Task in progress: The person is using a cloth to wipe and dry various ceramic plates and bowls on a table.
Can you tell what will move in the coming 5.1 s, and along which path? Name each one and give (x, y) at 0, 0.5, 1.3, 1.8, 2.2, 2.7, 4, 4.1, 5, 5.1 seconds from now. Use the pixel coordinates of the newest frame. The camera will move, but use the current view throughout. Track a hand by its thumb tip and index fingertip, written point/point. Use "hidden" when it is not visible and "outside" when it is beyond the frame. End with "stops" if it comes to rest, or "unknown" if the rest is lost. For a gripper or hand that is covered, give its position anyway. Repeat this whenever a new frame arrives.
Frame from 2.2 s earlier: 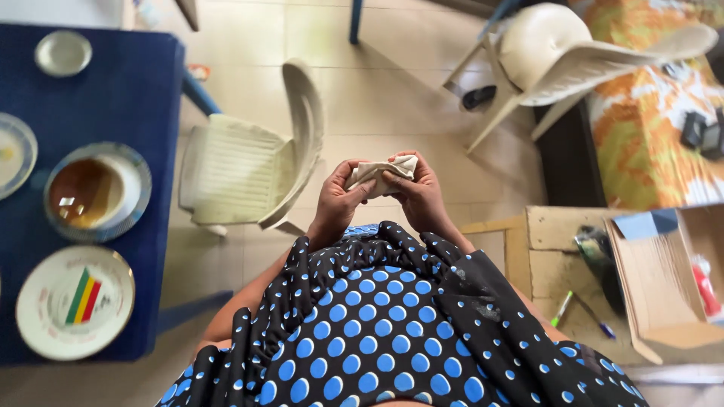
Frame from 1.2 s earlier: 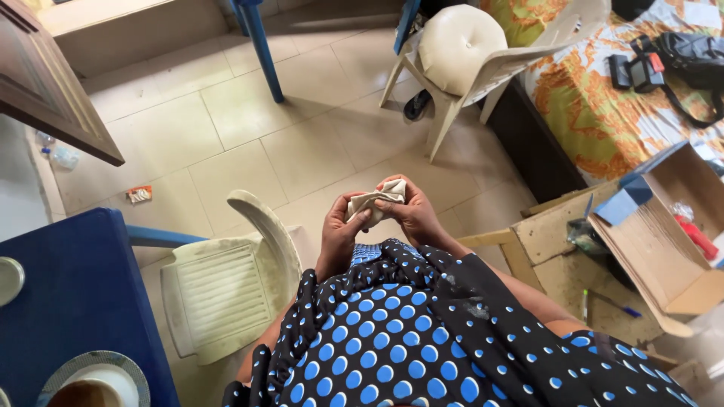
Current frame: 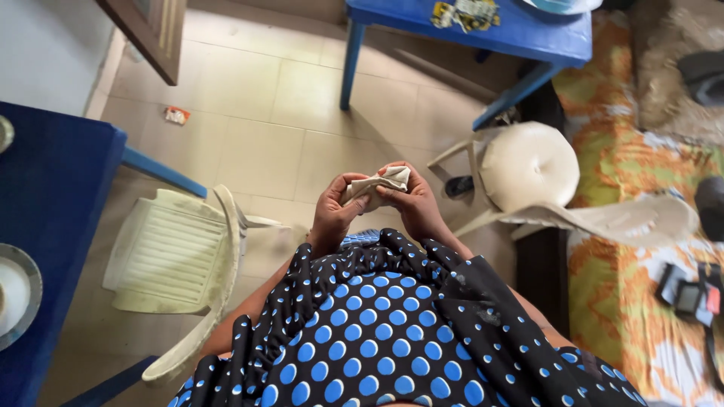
off-white wiping cloth: (377, 185) (320, 101) (214, 40) (186, 16) (112, 24) (12, 34) outside outside outside outside
left hand: (366, 197)/(366, 180) (313, 115)/(311, 99) (218, 56)/(205, 44) (194, 30)/(180, 24) (121, 37)/(107, 38) (28, 47)/(10, 47) outside outside (0, 137)/(10, 149) outside/(1, 148)
right hand: (380, 188)/(385, 173) (325, 100)/(325, 86) (215, 28)/(207, 17) (185, 5)/(174, 1) (107, 14)/(96, 15) outside outside outside outside outside

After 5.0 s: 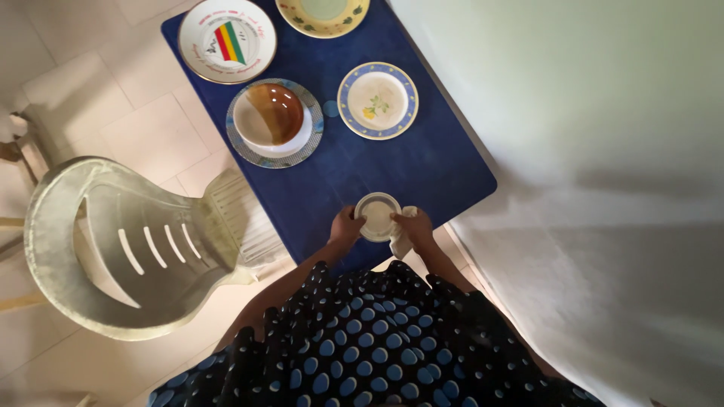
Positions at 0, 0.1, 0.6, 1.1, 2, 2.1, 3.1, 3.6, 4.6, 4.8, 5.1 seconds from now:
off-white wiping cloth: (403, 233) (400, 231) (356, 240) (257, 265) (159, 314) (157, 325) (166, 401) outside outside outside outside
small round metal bowl: (378, 216) (373, 215) (320, 228) (218, 265) (123, 332) (123, 345) outside outside outside outside outside
left hand: (366, 218)/(362, 213) (362, 215)/(357, 212) (310, 227)/(307, 219) (203, 270)/(198, 251) (104, 347)/(93, 324) (104, 360)/(94, 337) outside outside outside outside outside
right hand: (393, 213)/(400, 211) (388, 213)/(394, 212) (338, 222)/(346, 218) (233, 260)/(242, 248) (131, 325)/(134, 304) (128, 338)/(131, 318) outside/(140, 404) outside outside outside outside

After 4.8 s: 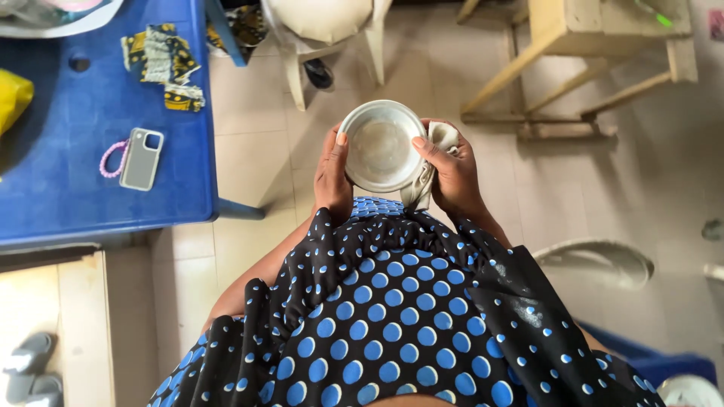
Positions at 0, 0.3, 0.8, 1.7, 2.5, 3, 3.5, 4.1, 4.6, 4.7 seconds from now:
off-white wiping cloth: (434, 151) (436, 90) (397, 43) outside outside outside (139, 47) (128, 68) stops
small round metal bowl: (382, 146) (381, 98) (351, 71) (183, 23) (111, 5) (129, 33) (108, 68) (108, 88) stops
left hand: (340, 137)/(357, 121) (339, 94)/(351, 80) (313, 79)/(317, 64) (161, 34)/(145, 21) (89, 14)/(78, 10) (111, 44)/(103, 45) (82, 75)/(79, 76) (97, 106)/(84, 106) stops
right hand: (421, 140)/(418, 126) (421, 78)/(415, 66) (380, 40)/(371, 29) outside outside outside (113, 44)/(113, 43) (106, 67)/(108, 66) (109, 74)/(109, 72) (109, 73)/(108, 70)

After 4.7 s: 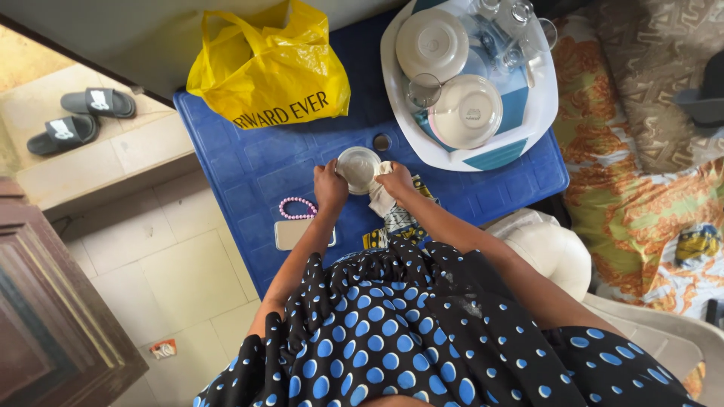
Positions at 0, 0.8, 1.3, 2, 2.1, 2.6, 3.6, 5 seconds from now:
off-white wiping cloth: (382, 190) (486, 145) (505, 129) (506, 127) (508, 126) (540, 135) (588, 157) (339, 379)
cream ceramic bowl with teal inner rim: (466, 112) (466, 112) (464, 111) (464, 112) (465, 111) (498, 120) (504, 119) (298, 308)
left hand: (335, 172)/(335, 158) (436, 145)/(425, 130) (462, 124)/(429, 118) (463, 121)/(429, 121) (464, 121)/(432, 122) (503, 131)/(466, 129) (485, 171)/(442, 128) (301, 391)/(284, 335)
right hand: (374, 177)/(379, 166) (489, 125)/(492, 118) (497, 98)/(507, 107) (490, 99)/(502, 100) (491, 100)/(503, 100) (537, 98)/(538, 104) (573, 147)/(578, 109) (312, 383)/(316, 372)

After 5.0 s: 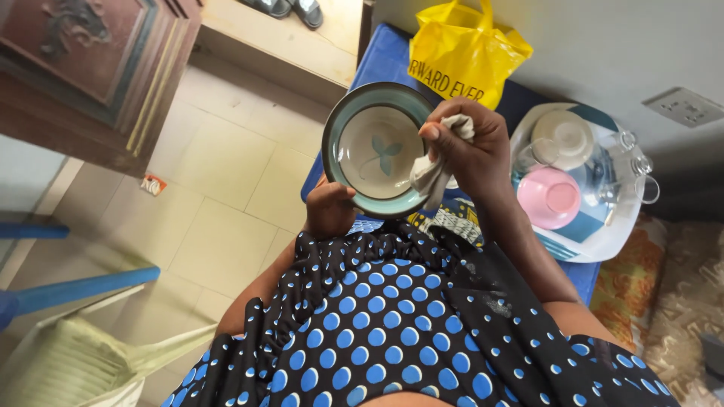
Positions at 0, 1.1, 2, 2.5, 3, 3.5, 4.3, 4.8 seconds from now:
off-white wiping cloth: (439, 147) (422, 150) (418, 191) (381, 208) (305, 242) (220, 302) (162, 322) (128, 312)
cream ceramic bowl with teal inner rim: (382, 149) (388, 161) (383, 182) (345, 203) (268, 239) (182, 306) (131, 333) (90, 342)
left hand: (344, 189)/(363, 152) (362, 216)/(361, 168) (360, 246)/(353, 198) (332, 268)/(318, 226) (266, 309)/(242, 253) (201, 372)/(165, 322) (187, 375)/(150, 372) (147, 397)/(89, 374)
right hand: (428, 127)/(429, 130) (408, 128)/(416, 95) (417, 160)/(410, 125) (374, 179)/(359, 145) (290, 214)/(267, 181) (193, 277)/(157, 254) (126, 306)/(83, 293) (82, 300)/(5, 287)

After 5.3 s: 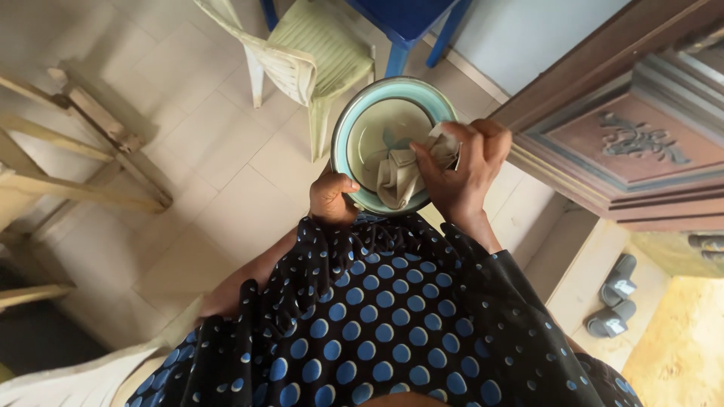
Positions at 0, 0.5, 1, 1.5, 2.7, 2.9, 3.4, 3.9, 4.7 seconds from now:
off-white wiping cloth: (407, 171) (393, 155) (341, 103) (248, 74) outside outside outside outside outside
cream ceramic bowl with teal inner rim: (395, 145) (388, 142) (348, 109) (286, 87) outside outside outside outside outside
left hand: (348, 184)/(370, 133) (345, 188)/(362, 134) (300, 162)/(317, 101) (236, 142)/(255, 80) (135, 56)/outside (144, 31)/outside (162, 1)/outside outside outside
right hand: (416, 145)/(449, 125) (378, 186)/(405, 146) (335, 146)/(346, 95) (268, 107)/(237, 73) outside outside outside outside outside

